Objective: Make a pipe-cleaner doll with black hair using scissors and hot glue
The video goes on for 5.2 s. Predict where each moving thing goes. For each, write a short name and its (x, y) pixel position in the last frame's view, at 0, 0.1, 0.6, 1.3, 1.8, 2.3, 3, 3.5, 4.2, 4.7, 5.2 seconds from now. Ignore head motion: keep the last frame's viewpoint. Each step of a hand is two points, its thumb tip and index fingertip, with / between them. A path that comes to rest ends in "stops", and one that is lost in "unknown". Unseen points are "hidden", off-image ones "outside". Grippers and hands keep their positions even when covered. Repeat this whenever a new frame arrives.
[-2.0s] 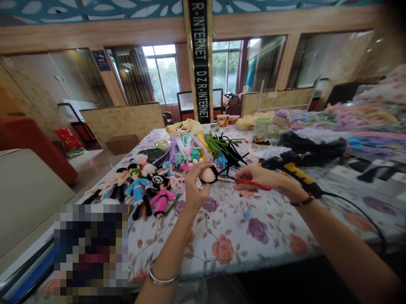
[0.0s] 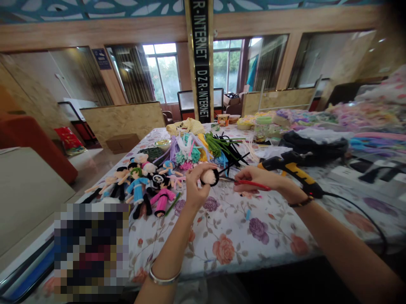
peach pipe-cleaner doll with black hair: (209, 177) (209, 177) (206, 164) (205, 159) (204, 164) (221, 172) (214, 170) (209, 171) stops
red-handled scissors: (240, 182) (240, 182) (236, 178) (233, 175) (239, 168) (240, 171) (242, 168) (241, 178) (239, 181) stops
left hand: (207, 186)/(216, 170) (207, 186)/(217, 171) (203, 177)/(222, 167) (204, 172)/(221, 168) (203, 173)/(209, 159) (226, 181)/(222, 163) (217, 177)/(217, 167) (207, 179)/(213, 167) stops
right hand: (234, 192)/(243, 193) (235, 192)/(243, 192) (230, 182)/(237, 183) (237, 176)/(230, 176) (231, 168)/(237, 170) (226, 166)/(233, 169) (229, 172)/(237, 172) (233, 185)/(247, 190) (235, 180)/(245, 192) stops

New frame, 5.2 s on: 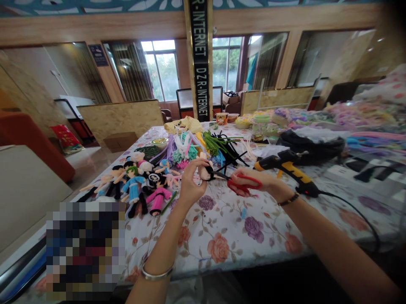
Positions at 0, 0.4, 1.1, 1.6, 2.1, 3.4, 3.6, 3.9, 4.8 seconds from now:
peach pipe-cleaner doll with black hair: (206, 171) (205, 170) (203, 154) (202, 154) (196, 157) (213, 172) (213, 172) (213, 172) (208, 171)
red-handled scissors: (235, 181) (235, 181) (233, 178) (230, 175) (231, 171) stops
left hand: (204, 179)/(209, 167) (204, 178)/(208, 167) (202, 171)/(215, 170) (204, 173)/(214, 170) (196, 167)/(205, 163) (213, 178)/(214, 165) (214, 179)/(215, 166) (214, 177)/(213, 166) (213, 175)/(206, 166)
right hand: (229, 180)/(242, 193) (229, 178)/(240, 192) (225, 184)/(233, 184) (224, 177)/(233, 180) (224, 174)/(229, 174) (217, 172)/(221, 173) (216, 172)/(222, 173) (218, 176)/(222, 172) (217, 171)/(223, 167)

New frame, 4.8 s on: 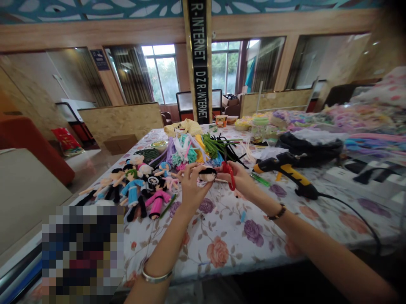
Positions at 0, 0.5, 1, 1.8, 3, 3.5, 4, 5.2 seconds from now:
peach pipe-cleaner doll with black hair: (207, 174) (204, 175) (206, 176) (205, 172) (200, 172) (197, 170) (205, 173) (214, 178)
red-handled scissors: (228, 174) (228, 174) (230, 173) (230, 177) (222, 198) stops
left hand: (212, 178)/(206, 169) (212, 179)/(203, 169) (216, 181)/(206, 170) (213, 177)/(204, 165) (201, 168)/(192, 162) (194, 166)/(188, 160) (206, 173)/(195, 165) (207, 171)/(201, 169)
right hand: (216, 174)/(222, 170) (214, 176)/(225, 172) (216, 177)/(226, 172) (229, 180)/(230, 181) (213, 178)/(215, 185) (221, 176)/(220, 175) (219, 176)/(217, 167) (211, 184)/(210, 176)

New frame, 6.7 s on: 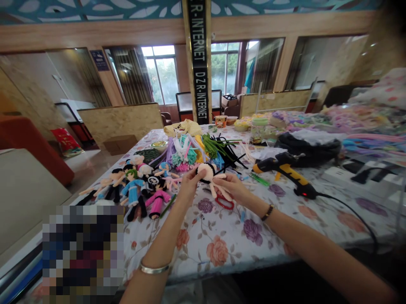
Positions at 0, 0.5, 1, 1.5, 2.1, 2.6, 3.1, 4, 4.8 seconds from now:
peach pipe-cleaner doll with black hair: (210, 178) (188, 165) (188, 165) (187, 166) (190, 167) (201, 173) (203, 173) (225, 192) (205, 172)
black pipe cleaner: (224, 169) (224, 169) (220, 173) (214, 173) (220, 151) (224, 171) (234, 188) (236, 212) (219, 179)
left hand: (206, 171)/(206, 169) (181, 164)/(179, 164) (180, 164)/(179, 165) (180, 164)/(177, 167) (177, 165)/(181, 163) (191, 166)/(194, 167) (195, 167)/(195, 168) (218, 189)/(221, 176) (213, 177)/(202, 164)
right hand: (213, 180)/(213, 190) (226, 167)/(223, 167) (223, 176)/(215, 174) (207, 179)/(206, 179) (218, 171)/(214, 172) (211, 186)/(212, 188) (228, 190)/(227, 188) (221, 159)/(219, 165) (210, 171)/(213, 177)

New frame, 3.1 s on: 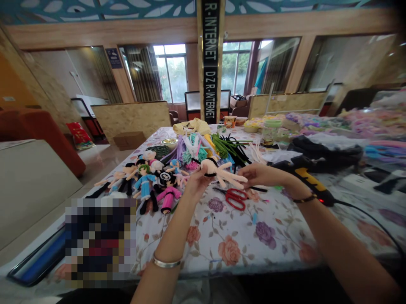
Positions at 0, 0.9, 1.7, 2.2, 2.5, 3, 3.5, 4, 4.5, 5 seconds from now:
peach pipe-cleaner doll with black hair: (216, 171) (240, 192) (219, 170) (225, 166) (222, 167) stops
black pipe cleaner: (252, 187) (255, 211) (240, 177) (238, 171) (238, 172) (242, 175) (247, 178) (252, 181) (249, 173) (245, 166)
left hand: (208, 165)/(208, 166) (234, 187)/(235, 175) (227, 176)/(216, 161) (228, 176)/(221, 156) stops
right hand: (242, 190)/(240, 187) (237, 158)/(233, 164) (225, 169)/(227, 176) (231, 162)/(233, 170) (230, 165)/(233, 172) (229, 169)/(231, 176) (229, 166)/(234, 174) (230, 166)/(238, 175) (227, 170)/(226, 160) (227, 171)/(221, 158)

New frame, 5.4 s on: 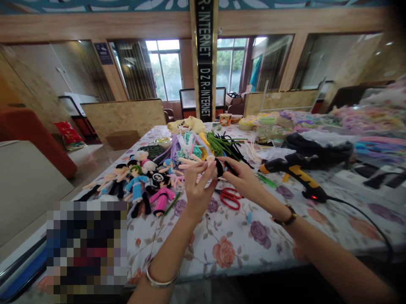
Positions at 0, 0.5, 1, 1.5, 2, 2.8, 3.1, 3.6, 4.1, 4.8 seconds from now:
peach pipe-cleaner doll with black hair: (211, 166) (211, 164) (211, 164) (208, 164) (210, 164) (214, 166) (217, 166) (195, 160) (201, 162) (202, 164)
black pipe cleaner: (231, 169) (233, 164) (236, 172) (233, 176) (239, 172) (244, 178) (245, 174) (234, 171) (236, 191) (236, 191)
left hand: (215, 176)/(217, 162) (214, 174)/(211, 158) (213, 173)/(208, 157) (213, 174)/(212, 161) (213, 175)/(211, 161) (220, 176)/(210, 155) (223, 176)/(216, 157) (204, 167)/(191, 153) (207, 174)/(207, 160) (211, 175)/(209, 160)
right hand: (224, 173)/(213, 162) (220, 171)/(216, 159) (222, 171)/(218, 168) (224, 171)/(219, 171) (219, 173)/(220, 172) (226, 172)/(221, 175) (226, 170)/(223, 174) (219, 172)/(219, 173) (257, 172)/(260, 170) (281, 176)/(280, 176)

